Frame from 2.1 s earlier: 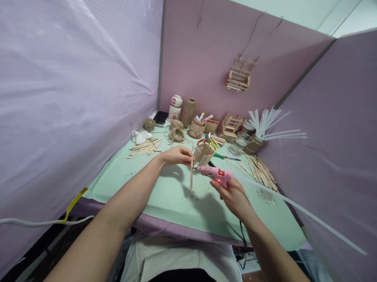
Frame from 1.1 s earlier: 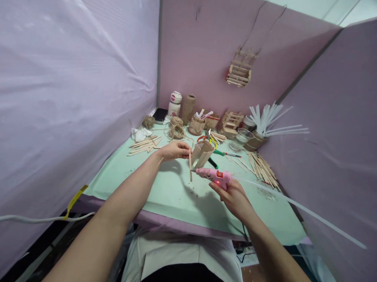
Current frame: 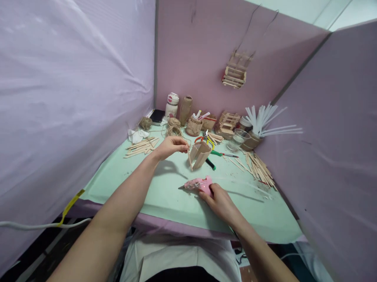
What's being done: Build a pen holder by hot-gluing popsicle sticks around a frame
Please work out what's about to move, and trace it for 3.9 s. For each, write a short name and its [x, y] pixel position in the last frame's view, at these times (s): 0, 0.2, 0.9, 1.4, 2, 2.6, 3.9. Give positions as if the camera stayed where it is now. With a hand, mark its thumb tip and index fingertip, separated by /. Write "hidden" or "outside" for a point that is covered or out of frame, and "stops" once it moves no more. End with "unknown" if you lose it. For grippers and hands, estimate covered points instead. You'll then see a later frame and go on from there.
wooden popsicle stick: [190, 161] [191, 164] [194, 162] [198, 160] [196, 162] [194, 162] hidden
left hand: [190, 148]/[189, 148] [195, 156]/[195, 155] [194, 151]/[198, 153] [196, 151]/[200, 151] [195, 152]/[196, 157] [196, 152]/[196, 156] [195, 156]/[196, 158]
right hand: [201, 192]/[206, 195] [203, 187]/[206, 187] [195, 153]/[192, 151] [206, 156]/[203, 156] [202, 157]/[200, 159] [200, 157]/[197, 159] [198, 153]/[196, 155]

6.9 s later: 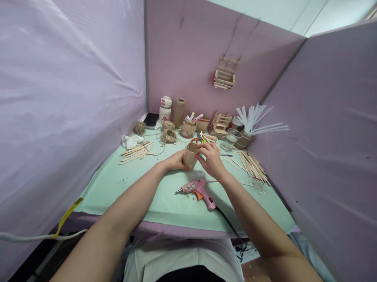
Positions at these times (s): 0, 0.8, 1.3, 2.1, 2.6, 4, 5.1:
popsicle stick pen holder: [190, 156] [189, 149] [189, 153] [189, 153] [190, 152] [189, 149] [187, 147]
wooden popsicle stick: hidden hidden hidden hidden hidden [230, 166] [205, 176]
right hand: [196, 154]/[195, 154] [197, 163]/[198, 156] [211, 171]/[211, 162] [259, 173]/[257, 172] [256, 167]/[253, 166] [230, 167]/[229, 164] [213, 166]/[215, 164]

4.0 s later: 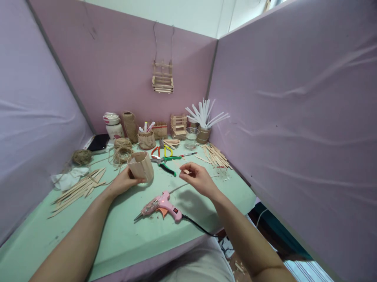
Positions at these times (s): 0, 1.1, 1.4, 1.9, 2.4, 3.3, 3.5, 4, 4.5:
wooden popsicle stick: [181, 172] [147, 198] [151, 195] hidden hidden hidden hidden hidden hidden
wooden popsicle stick: hidden hidden hidden hidden hidden [216, 148] [203, 149] [149, 164] [143, 172]
left hand: [147, 180]/[145, 166] [138, 176]/[142, 165] [139, 178]/[142, 164] [141, 178]/[141, 164] [141, 179]/[142, 164] [142, 179]/[142, 165] [141, 179]/[143, 165] [141, 183]/[147, 166] [137, 182]/[144, 164]
right hand: [181, 174]/[181, 170] [155, 182]/[158, 179] [160, 179]/[161, 178] [221, 159]/[220, 158] [216, 163]/[216, 162] [227, 147]/[224, 147] [214, 144]/[213, 144] [153, 155]/[155, 154] [144, 158]/[145, 158]

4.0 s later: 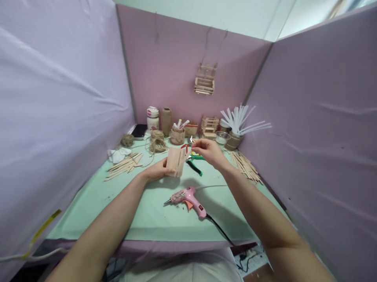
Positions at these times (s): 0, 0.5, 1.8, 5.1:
wooden popsicle stick: [187, 157] [178, 163] [177, 162] [180, 171]
right hand: [191, 149]/[192, 149] [181, 150]/[181, 151] [183, 151]/[181, 153] [187, 163]/[186, 165]

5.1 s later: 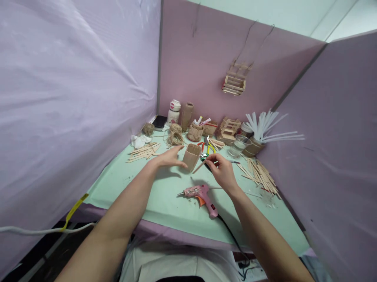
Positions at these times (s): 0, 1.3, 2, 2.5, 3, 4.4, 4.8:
pink hot glue gun: [200, 192] [201, 188] [224, 173] [236, 177] stops
wooden popsicle stick: [199, 166] [178, 158] [178, 158] [179, 159] [182, 163] [175, 143] [173, 143]
right hand: [207, 159]/[206, 161] [209, 204]/[213, 205] [229, 182]/[234, 185] [238, 180]/[243, 182] [189, 174]/[187, 181] [209, 122]/[207, 121] [202, 120]/[201, 121]

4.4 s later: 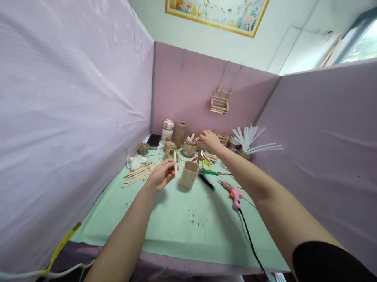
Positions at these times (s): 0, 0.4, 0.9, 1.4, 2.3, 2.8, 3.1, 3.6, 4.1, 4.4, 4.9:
wooden popsicle stick: [175, 163] [173, 163] [172, 163] [182, 172] [182, 172] [182, 172] [182, 171] [182, 169] [184, 173] stops
pink utility knife: [197, 139] [193, 136] [204, 133] [211, 181] [207, 185] [210, 184] [212, 184] [214, 185] [212, 187] [211, 186] [212, 199]
left hand: [176, 162]/[174, 164] [174, 161]/[172, 163] [173, 160]/[172, 162] [185, 170]/[182, 171] [185, 169]/[182, 171] [185, 169]/[183, 170] [185, 169]/[182, 171] [185, 169]/[182, 170] [186, 173]/[185, 160] stops
right hand: [203, 139]/[201, 139] [196, 138]/[194, 138] [211, 132]/[210, 133] [209, 188]/[208, 190] [209, 196]/[204, 194] [213, 191]/[208, 199] [216, 189]/[210, 198] [217, 189]/[210, 196] [216, 190]/[207, 196] [211, 192]/[210, 196] [213, 168]/[216, 166]

